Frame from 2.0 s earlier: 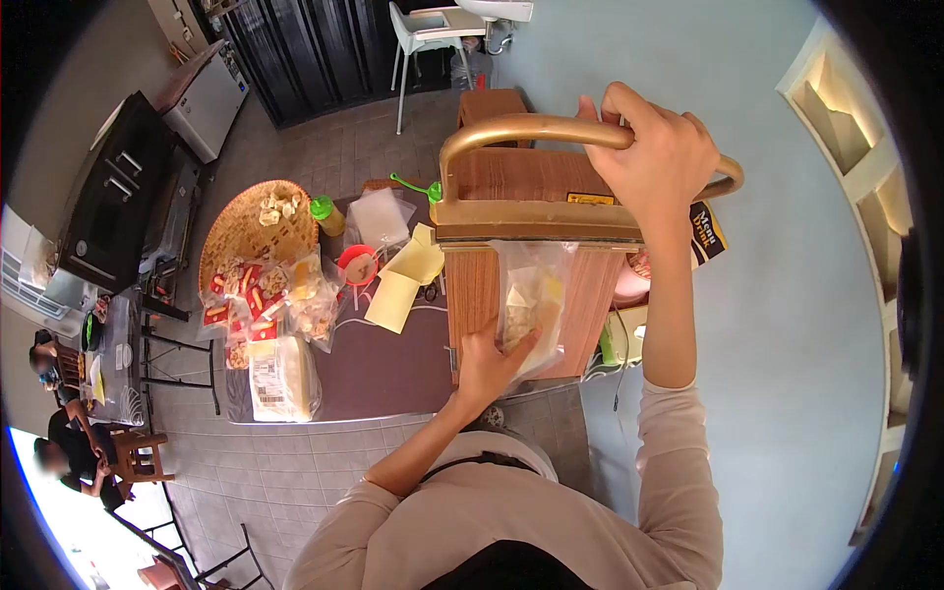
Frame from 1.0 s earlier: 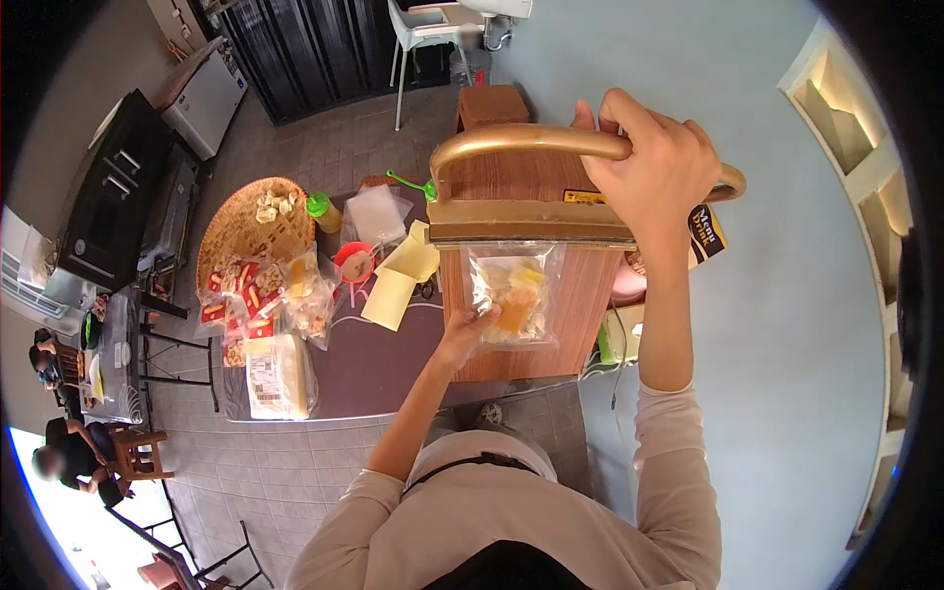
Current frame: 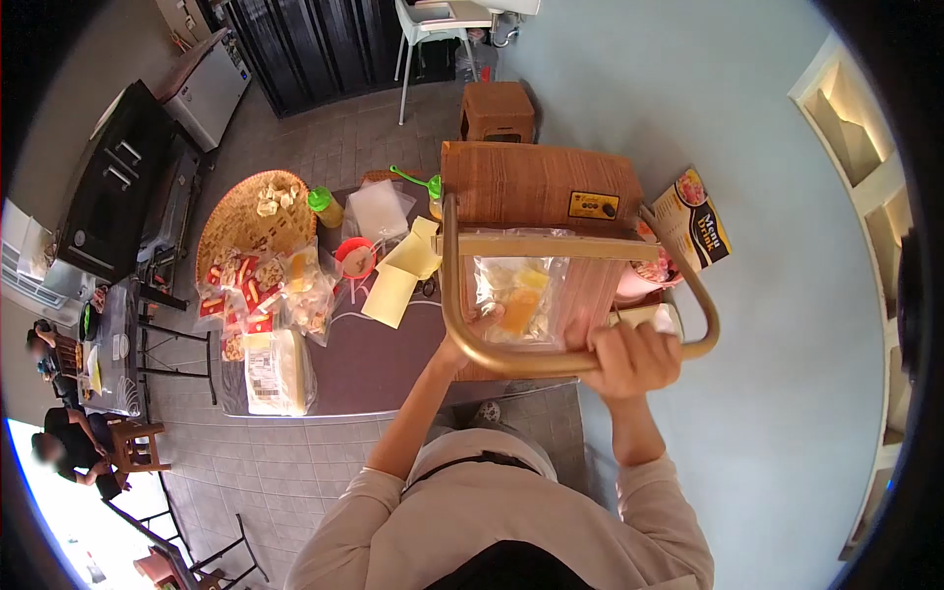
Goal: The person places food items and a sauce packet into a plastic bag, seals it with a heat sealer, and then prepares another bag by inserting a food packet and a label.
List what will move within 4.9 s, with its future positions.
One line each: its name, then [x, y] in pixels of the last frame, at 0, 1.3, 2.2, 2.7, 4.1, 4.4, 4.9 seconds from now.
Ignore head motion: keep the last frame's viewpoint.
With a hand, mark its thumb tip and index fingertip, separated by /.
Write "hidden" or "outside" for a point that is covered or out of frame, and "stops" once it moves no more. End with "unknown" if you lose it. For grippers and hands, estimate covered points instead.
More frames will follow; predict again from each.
clear food bag with red label: [518, 298] [515, 297] [514, 297] [515, 297] [518, 297] [522, 295] [539, 288]
heat sealer's gold handle: [578, 361] [561, 392] [557, 393] [558, 393] [597, 62] [593, 51] [589, 45]
left hand: [500, 307]/[505, 298] [502, 309]/[506, 298] [502, 312]/[504, 304] [498, 310]/[503, 304] [509, 315]/[496, 274] [512, 310]/[494, 280] [532, 326]/[512, 277]
right hand: [595, 310]/[608, 350] [548, 374]/[549, 380] [539, 379]/[548, 383] [541, 379]/[549, 383] [600, 53]/[608, 54] [592, 43]/[601, 43] [587, 35]/[598, 48]

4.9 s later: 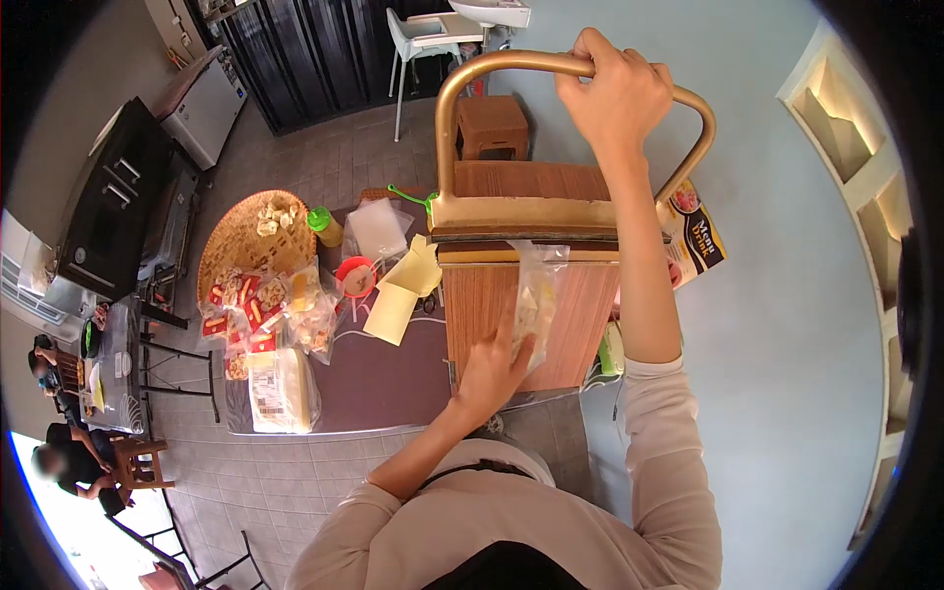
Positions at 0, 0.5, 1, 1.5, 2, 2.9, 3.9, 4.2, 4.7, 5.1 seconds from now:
clear food bag with red label: [537, 304] [551, 293] [568, 296] [574, 296] [584, 299] [512, 351] [362, 393] [321, 379] [316, 413] [304, 410]
heat sealer's gold handle: [578, 65] [579, 63] [577, 63] [578, 63] [577, 63] [588, 79] [554, 404] [564, 404] stops
left hand: [531, 340]/[510, 294] [547, 346]/[542, 296] [568, 337]/[581, 293] [577, 338]/[589, 294] [579, 351]/[590, 300] [489, 377]/[485, 339] [344, 423]/[340, 394] [305, 414]/[301, 392] [288, 426]/[274, 404] [280, 379]/[287, 374]
right hand: [576, 55]/[587, 68] [573, 54]/[584, 63] [575, 54]/[585, 66] [573, 53]/[583, 65] [572, 54]/[585, 69] [573, 84]/[591, 84] [542, 395]/[548, 403] [330, 454]/[337, 419] [321, 411]/[332, 396] [317, 409]/[325, 392]

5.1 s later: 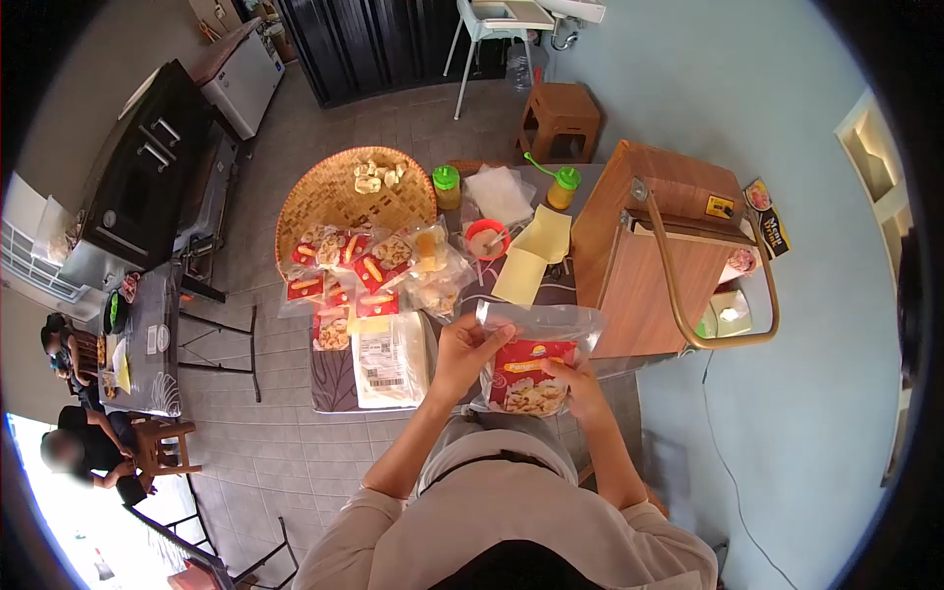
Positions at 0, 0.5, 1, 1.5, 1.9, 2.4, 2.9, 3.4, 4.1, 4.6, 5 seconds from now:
clear food bag with red label: [534, 361] [550, 338] [519, 324] [493, 308] [475, 330] [337, 247] [328, 264] stops
single yellow paper sheet: [519, 277] [519, 277] [519, 277] [519, 277] [519, 277] [519, 277] [519, 277] [519, 277] [517, 280] [557, 306] [556, 315]
left hand: [508, 329]/[511, 323] [480, 290]/[498, 290] [497, 309]/[501, 312] [467, 287]/[458, 282] [451, 306]/[444, 302] [286, 332]/[295, 331] [327, 360]/[327, 358] [369, 376]/[357, 355] stops
right hand: [544, 360]/[541, 344] [566, 329]/[556, 320] [553, 313]/[539, 315] [530, 314]/[521, 315] [503, 298]/[491, 300] [362, 238]/[353, 238] [358, 289]/[360, 287] [438, 375]/[439, 369] [473, 320]/[488, 300] [519, 325]/[542, 314] [523, 255]/[543, 249]

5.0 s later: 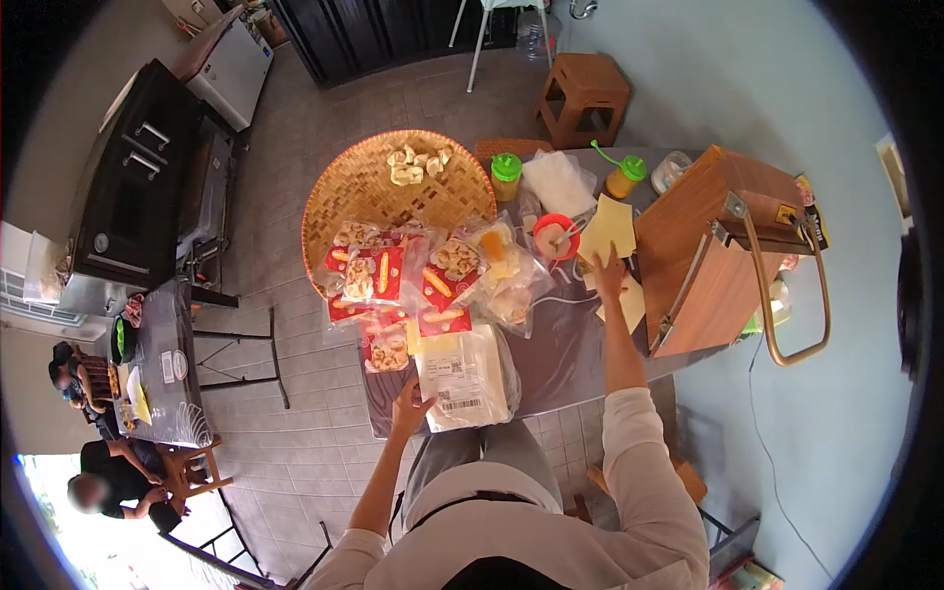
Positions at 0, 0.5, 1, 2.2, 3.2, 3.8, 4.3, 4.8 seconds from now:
bunch of yellow paper sheets: [608, 233] [645, 210] [628, 264] [618, 277] stops
left hand: [435, 400]/[420, 379] [434, 399]/[419, 379] [435, 399]/[419, 379] [436, 402]/[424, 385] [437, 402]/[425, 387] [436, 402]/[422, 386] [423, 397]/[418, 386] [498, 396]/[494, 376]
right hand: [592, 253]/[609, 245] [645, 220]/[657, 204] [628, 288]/[643, 267] [492, 390]/[500, 364] [496, 378]/[504, 373] [500, 374]/[502, 370] [510, 369]/[511, 368] [505, 360]/[505, 358]

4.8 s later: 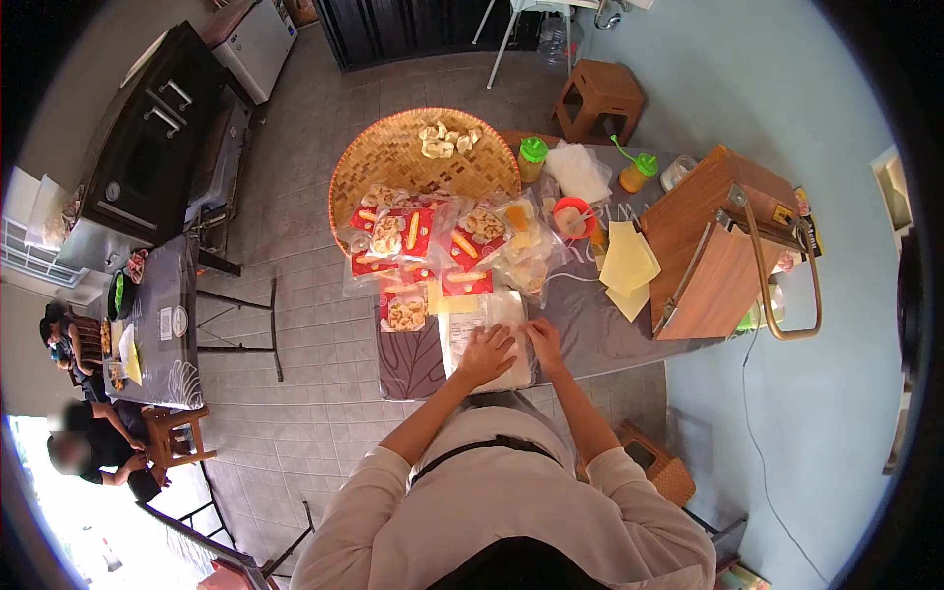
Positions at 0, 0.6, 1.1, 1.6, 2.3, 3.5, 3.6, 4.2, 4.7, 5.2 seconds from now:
left hand: [514, 359]/[512, 339] [509, 351]/[504, 335] [506, 357]/[502, 340] [533, 337]/[531, 318] [538, 318]/[540, 302] [518, 320]/[526, 313] [518, 318]/[527, 311] [527, 312]/[531, 307] [528, 327]/[532, 305] [518, 342]/[531, 298]
right hand: [521, 326]/[520, 325] [528, 324]/[525, 325] [527, 317]/[535, 328] [544, 316]/[541, 311] [548, 317]/[545, 308] [541, 318]/[539, 313] [538, 315]/[537, 311] [534, 315]/[537, 308] [537, 315]/[532, 316] [546, 320]/[540, 321]

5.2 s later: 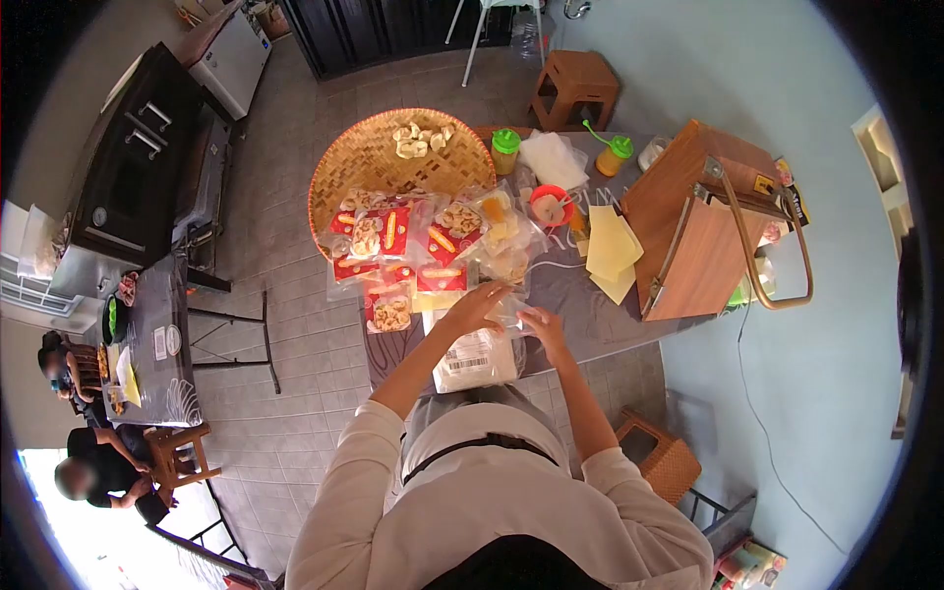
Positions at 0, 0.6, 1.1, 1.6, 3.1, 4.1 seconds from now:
empty clear plastic bag: [509, 313] [513, 314] [499, 313] [510, 299] [564, 306] [564, 306]
left hand: [503, 332]/[513, 288] [499, 336]/[505, 284] [500, 373]/[501, 355] [500, 374]/[501, 358] [467, 340]/[464, 322] [439, 335]/[424, 318]
right hand: [529, 309]/[524, 310] [534, 311]/[528, 314] [513, 297]/[513, 298] [547, 265]/[543, 265] [498, 338]/[494, 321] [467, 331]/[454, 331]

